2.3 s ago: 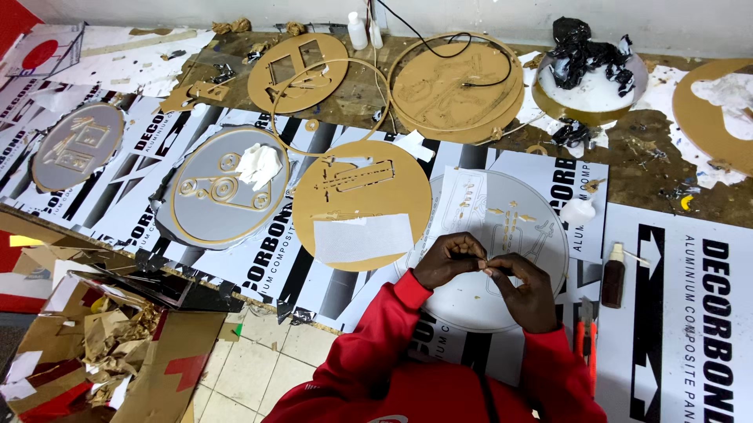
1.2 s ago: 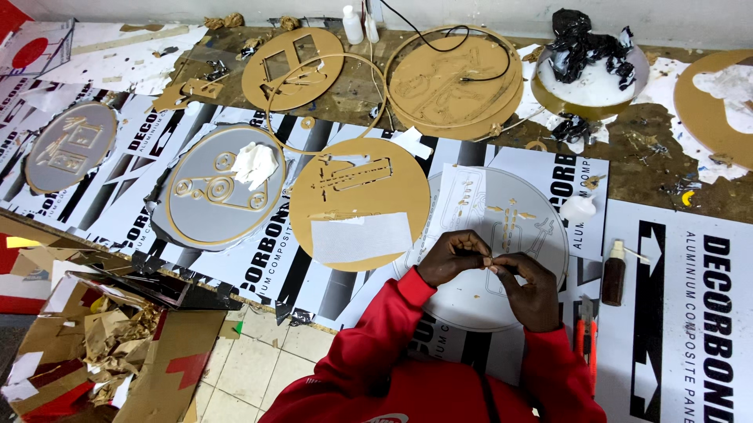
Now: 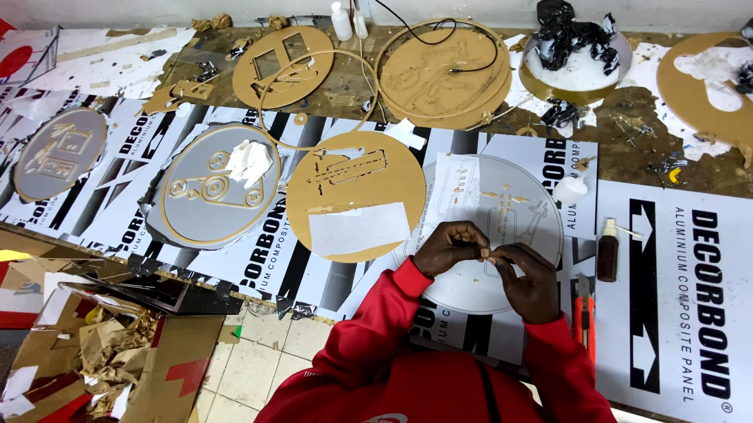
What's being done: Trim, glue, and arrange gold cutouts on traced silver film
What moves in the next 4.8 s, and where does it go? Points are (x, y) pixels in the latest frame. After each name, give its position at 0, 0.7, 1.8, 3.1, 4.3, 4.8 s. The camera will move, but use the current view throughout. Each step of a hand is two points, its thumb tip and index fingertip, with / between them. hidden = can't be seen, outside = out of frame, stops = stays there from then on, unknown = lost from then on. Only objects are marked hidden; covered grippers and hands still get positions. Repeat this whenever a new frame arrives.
right hand: (495, 255)/(489, 255) (497, 249)/(498, 247) (499, 251)/(498, 249) (504, 255)/(497, 254) (501, 250)/(496, 245) (505, 253)/(514, 246)

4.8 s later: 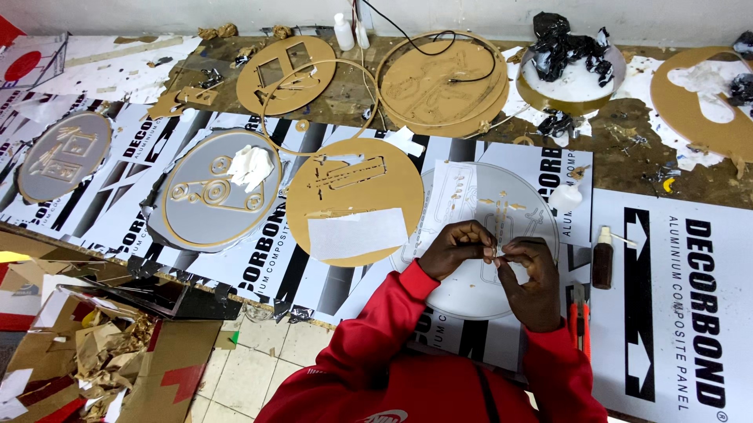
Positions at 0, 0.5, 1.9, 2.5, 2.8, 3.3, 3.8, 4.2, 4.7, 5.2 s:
right hand: (500, 258)/(509, 250) (500, 256)/(506, 248) (505, 252)/(510, 245) (506, 250)/(509, 244) (505, 251)/(506, 244) (500, 255)/(497, 253) (500, 256)/(496, 258) (504, 249)/(510, 243) (504, 251)/(507, 239) (507, 248)/(507, 229)

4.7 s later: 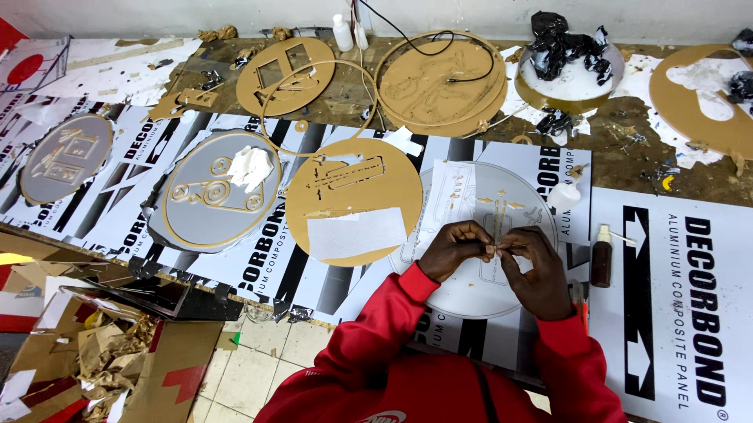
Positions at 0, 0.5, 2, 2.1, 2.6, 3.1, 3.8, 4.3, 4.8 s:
white glue bottle: (564, 196) (564, 196) (564, 196) (564, 196) (563, 198) (556, 234) (540, 226) stops
small gold cutout: (494, 249) (496, 248) (505, 239) (499, 239) (480, 228) stops
left hand: (490, 248)/(488, 242) (490, 247)/(490, 241) (498, 234)/(502, 230) (492, 232)/(496, 228) (477, 221)/(481, 216) (480, 230)/(483, 224) stops
right hand: (502, 250)/(505, 238) (505, 247)/(505, 228) (525, 244)/(530, 242) (537, 239)/(541, 238) (559, 203)/(580, 187) (546, 233)/(565, 227) (524, 225)/(540, 218) stops

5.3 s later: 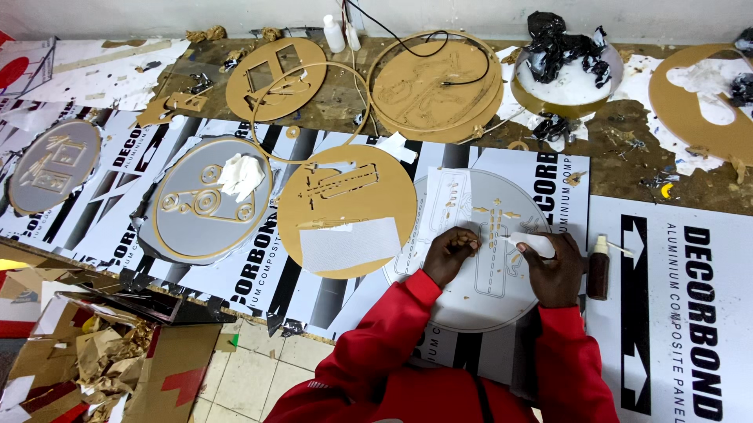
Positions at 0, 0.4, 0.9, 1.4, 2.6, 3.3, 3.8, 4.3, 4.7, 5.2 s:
white glue bottle: (534, 244) (536, 242) (570, 235) (566, 217) stops
small gold cutout: (475, 244) (476, 245) (475, 246) (476, 249) (478, 250) (481, 255) (504, 241) (500, 238) (501, 236) (508, 232)
right hand: (519, 240)/(535, 234) (522, 241)/(537, 235) (556, 228)/(579, 226) (558, 220)/(577, 210) (484, 251)/(478, 244) (485, 256)/(479, 249) (508, 244)/(506, 237) (502, 239)/(499, 234) (502, 232)/(502, 227) (510, 230)/(509, 229)

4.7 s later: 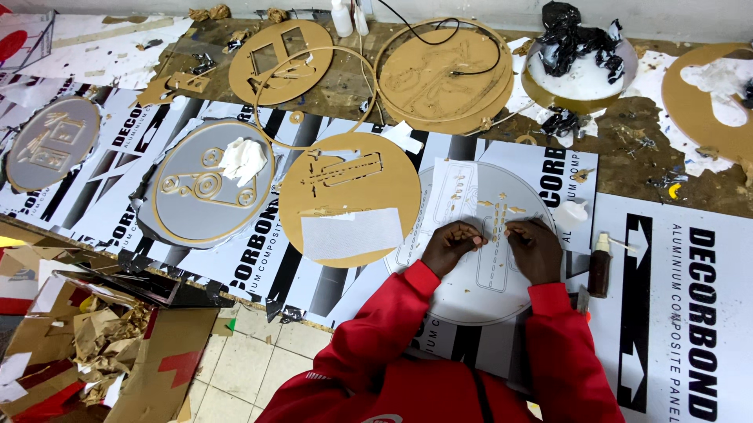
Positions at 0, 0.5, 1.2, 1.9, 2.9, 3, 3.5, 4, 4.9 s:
small gold cutout: (506, 230) (513, 226) (484, 246) (487, 255) (505, 230) (501, 231) stops
left hand: (482, 239)/(482, 234) (482, 239)/(481, 233) (486, 245)/(483, 238) (488, 256)/(486, 249) (482, 243)/(484, 240) (482, 242)/(484, 239) (480, 237)/(482, 233) stops
right hand: (507, 226)/(507, 221) (515, 224)/(514, 223) (490, 247)/(485, 239) (492, 253)/(488, 250) (507, 227)/(505, 221) (502, 225)/(500, 222) stops

